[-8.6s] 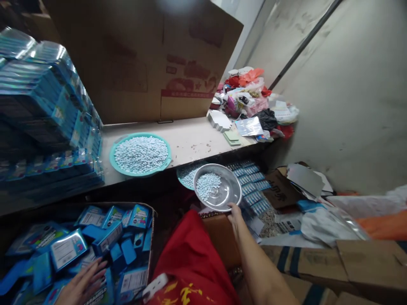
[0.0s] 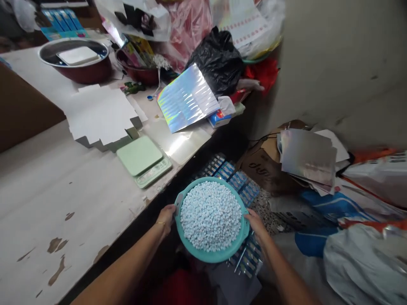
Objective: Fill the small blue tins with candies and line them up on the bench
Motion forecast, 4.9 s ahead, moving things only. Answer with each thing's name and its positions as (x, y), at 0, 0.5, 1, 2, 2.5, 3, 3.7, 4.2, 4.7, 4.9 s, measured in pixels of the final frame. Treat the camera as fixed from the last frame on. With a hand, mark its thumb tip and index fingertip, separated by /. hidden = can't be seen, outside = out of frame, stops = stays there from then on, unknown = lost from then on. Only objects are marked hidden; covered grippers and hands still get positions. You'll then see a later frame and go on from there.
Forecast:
teal basket heaped with candies: (212, 219) (216, 212) (207, 256) stops
left hand: (178, 205)/(179, 205) (184, 218)/(180, 211) outside outside unknown
right hand: (245, 215)/(241, 209) (244, 205)/(244, 200) (145, 270)/(139, 257) outside unknown

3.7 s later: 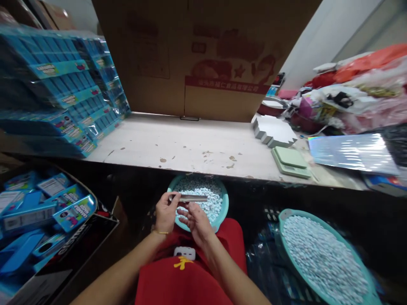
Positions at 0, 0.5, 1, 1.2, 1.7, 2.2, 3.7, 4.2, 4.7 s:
narrow metal scoop: (189, 198) (207, 204) (210, 215) (205, 205) (199, 200) (197, 205) (204, 190) (221, 200) (205, 199)
small blue tin: (75, 213) (79, 216) (94, 208) (135, 210) (185, 225) (182, 217) (186, 192) (182, 192) (182, 191)
left hand: (181, 195)/(181, 194) (82, 213)/(72, 200) (79, 210)/(78, 196) (126, 207)/(125, 194) (181, 241)/(183, 213) (181, 221)/(182, 209) (189, 198)/(190, 188) (182, 193)/(181, 185) (182, 191)/(181, 185)
right hand: (191, 203)/(187, 203) (207, 218)/(208, 216) (213, 225)/(213, 222) (205, 219)/(203, 217) (197, 214)/(192, 213) (205, 217)/(201, 219) (214, 190)/(209, 192) (232, 202)/(227, 203) (211, 200)/(206, 199)

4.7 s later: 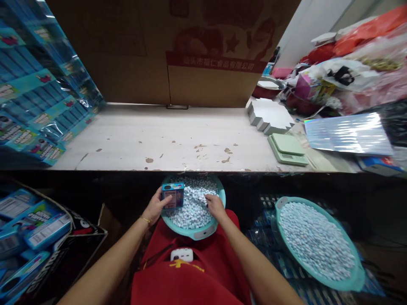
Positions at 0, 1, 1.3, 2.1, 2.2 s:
narrow metal scoop: (201, 199) (196, 192) (214, 204) (195, 192) (194, 194)
left hand: (172, 196)/(171, 188) (180, 200)/(179, 189) (174, 196)/(172, 188) (174, 200)/(173, 189) (177, 200)/(177, 189)
right hand: (207, 199)/(202, 198) (216, 191)/(211, 190) (226, 204)/(220, 205) (210, 195)/(204, 195) (208, 194)/(203, 195)

